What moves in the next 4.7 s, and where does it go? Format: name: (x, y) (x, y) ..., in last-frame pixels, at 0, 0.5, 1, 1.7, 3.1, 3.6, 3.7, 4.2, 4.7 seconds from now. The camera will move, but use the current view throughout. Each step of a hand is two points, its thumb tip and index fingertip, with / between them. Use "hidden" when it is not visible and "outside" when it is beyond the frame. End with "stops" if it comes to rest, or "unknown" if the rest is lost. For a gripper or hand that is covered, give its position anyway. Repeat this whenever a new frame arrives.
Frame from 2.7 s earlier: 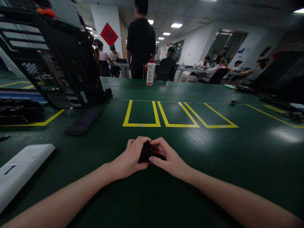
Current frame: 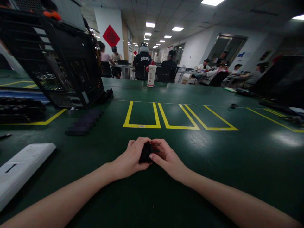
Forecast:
right hand: (151, 156)/(150, 144) (152, 158)/(150, 149) (152, 161)/(149, 147) (151, 160)/(149, 148) (152, 162)/(150, 150) (151, 161)/(149, 147) (151, 162)/(150, 149) (151, 162)/(149, 148) (151, 159)/(149, 146)

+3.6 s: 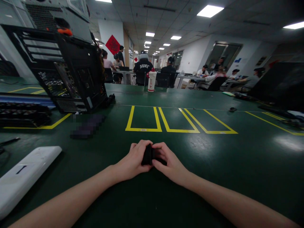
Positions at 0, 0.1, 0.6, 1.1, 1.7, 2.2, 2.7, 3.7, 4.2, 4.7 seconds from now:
right hand: (153, 163)/(151, 149) (154, 163)/(152, 151) (154, 164)/(152, 150) (153, 161)/(151, 149) (158, 159)/(158, 148) (150, 162)/(150, 151) (152, 157)/(150, 152) (154, 159)/(152, 157) (152, 165)/(152, 156) (152, 160)/(150, 154)

